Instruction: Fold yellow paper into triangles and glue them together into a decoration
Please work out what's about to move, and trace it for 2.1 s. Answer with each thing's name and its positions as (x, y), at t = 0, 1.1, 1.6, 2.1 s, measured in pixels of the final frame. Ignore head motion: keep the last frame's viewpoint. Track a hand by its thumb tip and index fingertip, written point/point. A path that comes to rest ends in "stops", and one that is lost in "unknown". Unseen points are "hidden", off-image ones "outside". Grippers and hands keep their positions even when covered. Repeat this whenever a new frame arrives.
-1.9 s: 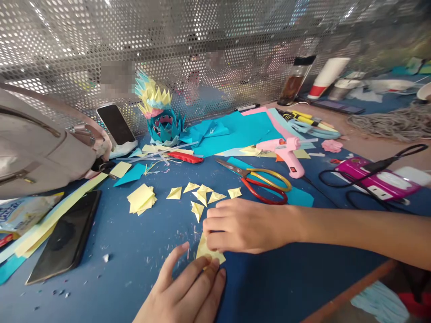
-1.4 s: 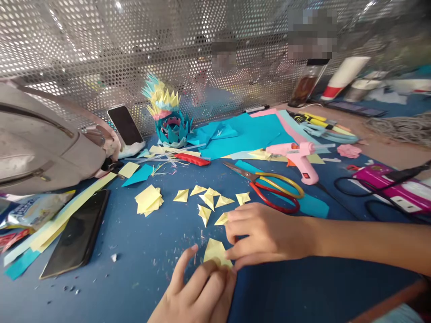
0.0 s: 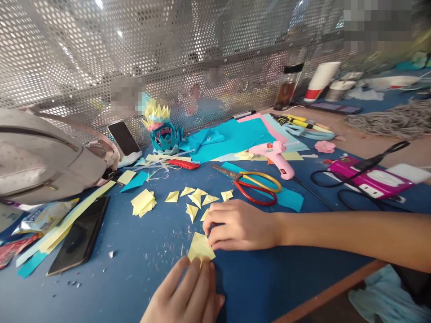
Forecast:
left hand: (218, 294)/(214, 272) (201, 270)/(208, 266) (202, 263)/(206, 262) (205, 270)/(207, 255)

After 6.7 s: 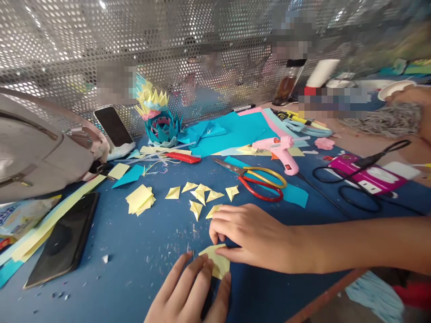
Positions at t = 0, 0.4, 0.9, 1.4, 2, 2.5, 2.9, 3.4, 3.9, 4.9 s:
small yellow paper square: (215, 261) (215, 261) (214, 265) (216, 268) (218, 265) (218, 265) (220, 269) (214, 246) stops
left hand: (226, 315)/(229, 275) (225, 316)/(228, 276) (217, 313)/(228, 278) (217, 320)/(230, 279) (221, 316)/(229, 277) (220, 314)/(231, 278) (206, 299)/(231, 281) (200, 295)/(223, 277) (208, 282)/(223, 260) (211, 275)/(225, 262)
right hand: (218, 250)/(223, 243) (223, 246)/(225, 244) (220, 247)/(227, 254) (229, 260)/(229, 265) (240, 266)/(246, 271) (237, 268)/(243, 270) (227, 251)/(224, 259) (221, 257)/(223, 252) (218, 251)/(221, 252) (217, 249)/(220, 250)

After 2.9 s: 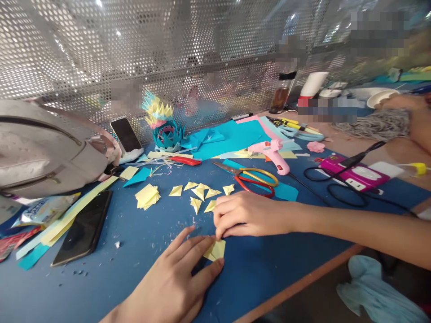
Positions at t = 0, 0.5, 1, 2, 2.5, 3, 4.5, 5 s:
small yellow paper square: (215, 250) (210, 233) (210, 232) (210, 233) (211, 231) (212, 231) (215, 237) (215, 237)
left hand: (202, 273)/(224, 261) (197, 268)/(217, 257) (205, 260)/(218, 245) (207, 255)/(220, 248) (206, 255)/(219, 250) (207, 258)/(219, 250) (198, 251)/(213, 241) (196, 251)/(211, 241)
right hand: (221, 235)/(219, 243) (216, 242)/(219, 238) (214, 238)/(217, 239) (214, 237)/(216, 238) (216, 227)/(218, 232) (222, 241)/(221, 237) (211, 221)/(216, 223) (211, 220)/(216, 224)

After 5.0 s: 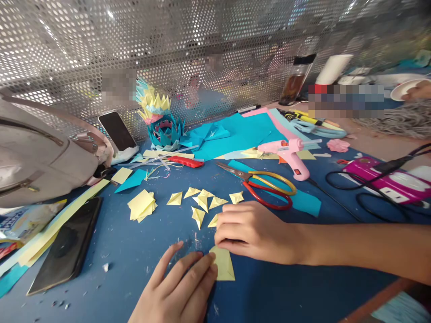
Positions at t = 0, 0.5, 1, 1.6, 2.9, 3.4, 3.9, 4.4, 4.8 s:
left hand: (199, 283)/(217, 268) (199, 285)/(215, 269) (201, 284)/(216, 267) (200, 287)/(216, 268) (207, 291)/(216, 269) (207, 299)/(215, 266) (203, 293)/(217, 268) (206, 300)/(222, 273) (220, 318)/(225, 280)
right hand: (217, 242)/(222, 245) (224, 246)/(232, 248) (225, 250)/(234, 250) (218, 249)/(223, 244) (232, 259)/(236, 253) (229, 260)/(225, 254) (219, 241)/(218, 244) (222, 245)/(227, 247) (228, 252)/(229, 252)

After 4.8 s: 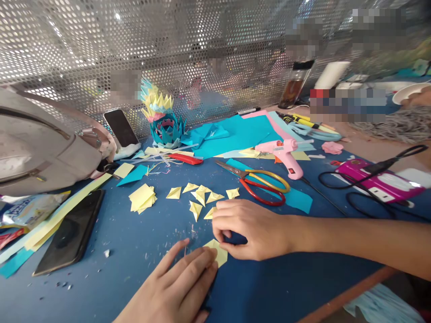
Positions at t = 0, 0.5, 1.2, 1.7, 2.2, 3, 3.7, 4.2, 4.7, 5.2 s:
left hand: (212, 298)/(218, 266) (209, 290)/(216, 264) (209, 275)/(226, 260) (210, 273)/(226, 259) (214, 272)/(226, 260) (216, 290)/(225, 259) (213, 303)/(223, 263) (208, 297)/(221, 262) (200, 269)/(211, 243) (196, 263)/(210, 243)
right hand: (223, 242)/(223, 242) (227, 249)/(225, 247) (215, 252)/(218, 244) (213, 248)/(221, 242) (231, 254)/(229, 249) (224, 239)/(223, 240) (218, 249)/(219, 252) (222, 232)/(216, 234) (215, 231)/(215, 231) (214, 233)/(221, 240)

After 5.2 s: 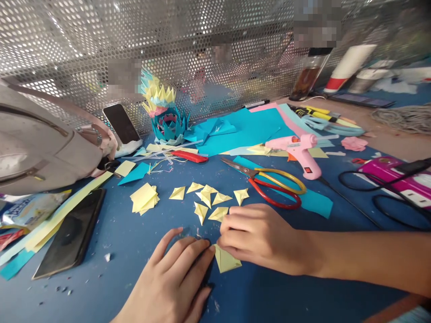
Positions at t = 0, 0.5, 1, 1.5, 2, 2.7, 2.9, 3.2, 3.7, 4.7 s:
small yellow paper square: (227, 257) (228, 258) (228, 257) (230, 256) (227, 256) (229, 265) (230, 265) (232, 262) (228, 236) (245, 280)
left hand: (202, 274)/(217, 250) (204, 277)/(219, 255) (209, 282)/(222, 253) (216, 280)/(227, 254) (223, 254)/(218, 249) (231, 262)/(218, 254) (236, 261)/(217, 252) (245, 257)/(225, 249) (229, 232)/(221, 245) outside/(261, 306)
right hand: (222, 241)/(229, 247) (226, 237)/(230, 247) (237, 249)/(233, 246) (232, 245)/(240, 246) (229, 254)/(233, 242) (228, 250)/(233, 243) (230, 253)/(233, 248) (230, 247)/(233, 245) (234, 239)/(234, 235) (239, 260)/(239, 256)

